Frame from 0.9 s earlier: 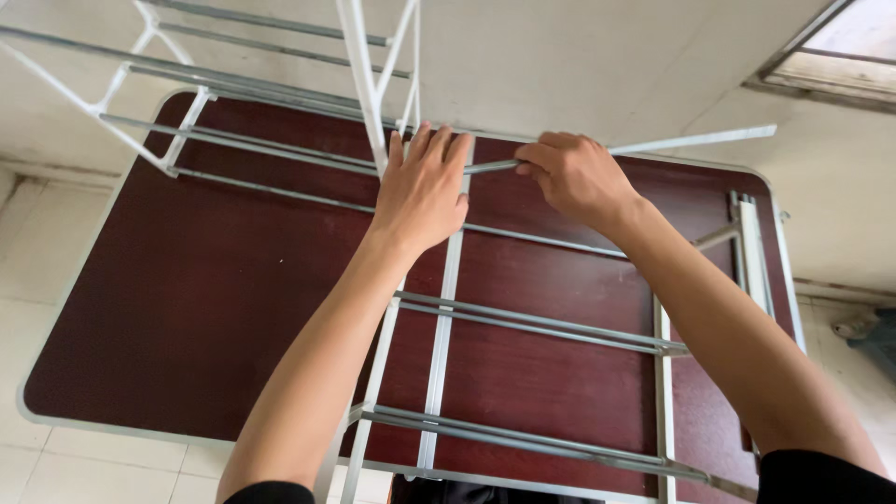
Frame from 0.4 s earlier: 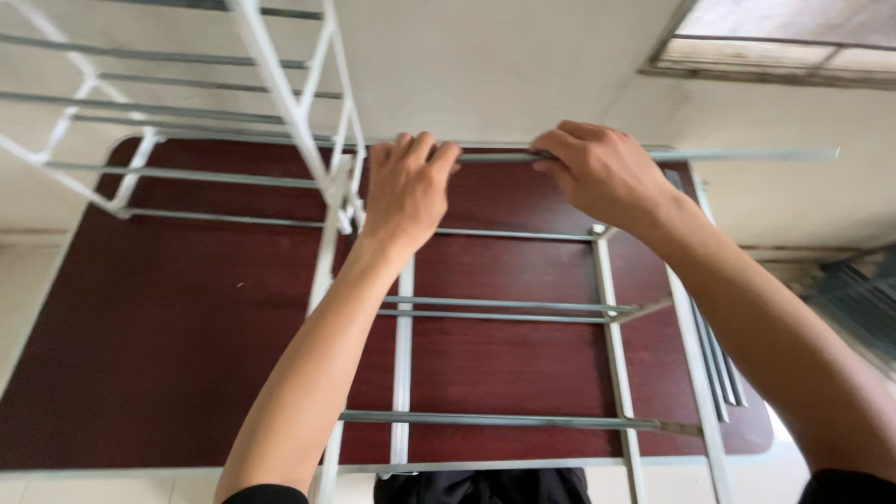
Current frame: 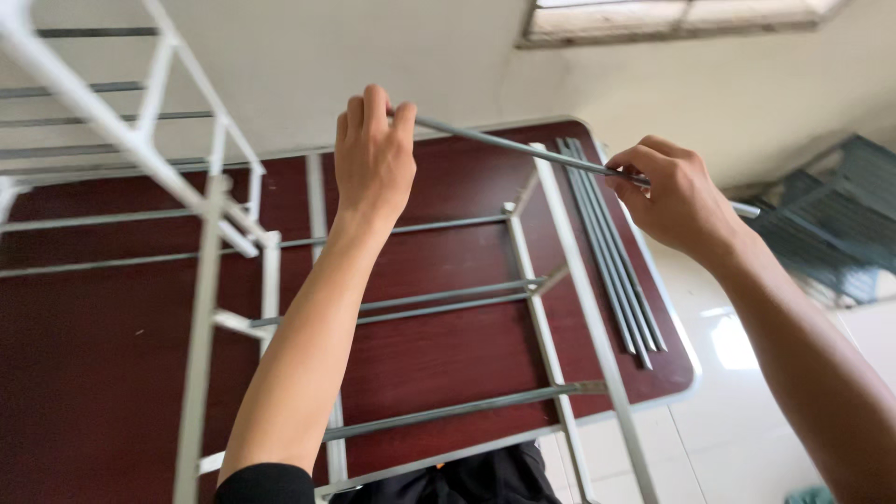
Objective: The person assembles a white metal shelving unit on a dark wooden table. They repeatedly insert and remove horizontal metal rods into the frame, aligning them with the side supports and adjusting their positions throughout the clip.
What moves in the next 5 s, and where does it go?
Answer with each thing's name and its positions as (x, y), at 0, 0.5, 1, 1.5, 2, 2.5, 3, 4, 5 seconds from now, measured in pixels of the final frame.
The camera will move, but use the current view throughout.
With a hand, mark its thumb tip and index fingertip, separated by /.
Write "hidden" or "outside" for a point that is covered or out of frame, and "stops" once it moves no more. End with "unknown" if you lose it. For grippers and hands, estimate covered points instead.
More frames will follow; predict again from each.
gray metal rod: (574, 162) (572, 134) (588, 221) (588, 229) stops
gray metal rod: (399, 301) (399, 301) (399, 301) (399, 301) (399, 301) (399, 301) (414, 291) (412, 241) (411, 236)
white shelf side frame: (574, 329) (574, 329) (574, 329) (574, 329) (574, 329) (574, 329) (593, 300) (578, 261) (574, 267)
left hand: (395, 129)/(405, 120) (612, 202)/(611, 174) (607, 210)/(603, 196) (607, 212)/(603, 196) (609, 183)/(616, 172) (557, 213)/(562, 192) (512, 275)/(490, 269) (506, 234)/(490, 231) (503, 230)/(484, 234)
right hand: (611, 178)/(612, 169) (616, 217)/(617, 217) (599, 253)/(604, 248) (595, 260)/(599, 256) (592, 261)/(599, 251) (589, 251)/(594, 242) (561, 222)/(549, 222) (559, 178)/(543, 179) (551, 217)/(546, 210)

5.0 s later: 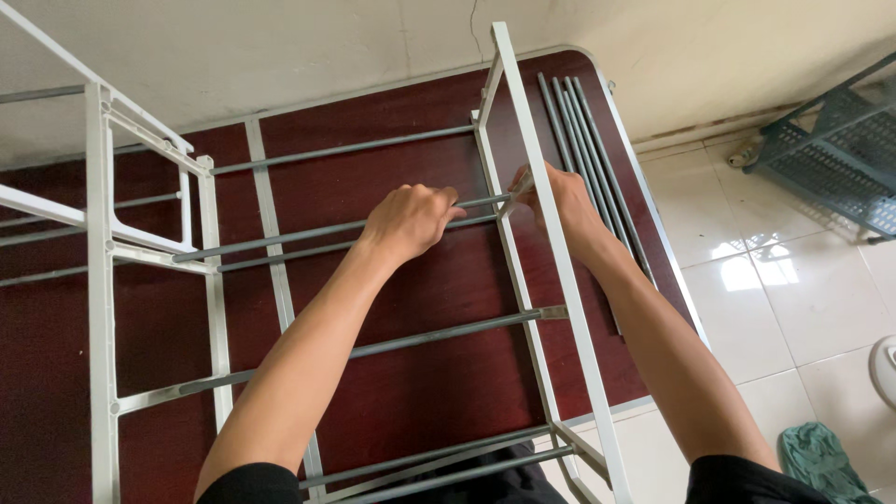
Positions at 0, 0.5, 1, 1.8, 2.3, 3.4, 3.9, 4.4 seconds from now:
gray metal rod: (346, 225) (346, 229) (341, 230) (349, 214) (280, 246) (354, 222) (362, 215) (354, 228)
left hand: (464, 211)/(442, 215) (469, 201)/(459, 204) (466, 205)/(460, 206) (451, 203)/(445, 182) (264, 232)/(258, 193) (138, 276)/(115, 232) (136, 273)/(117, 236) (130, 277)/(113, 239)
right hand: (526, 193)/(519, 186) (520, 198)/(519, 187) (521, 201)/(518, 190) (569, 163)/(546, 148) (369, 153)/(354, 135) (207, 263)/(208, 257) (205, 258)/(214, 249) (204, 271)/(213, 255)

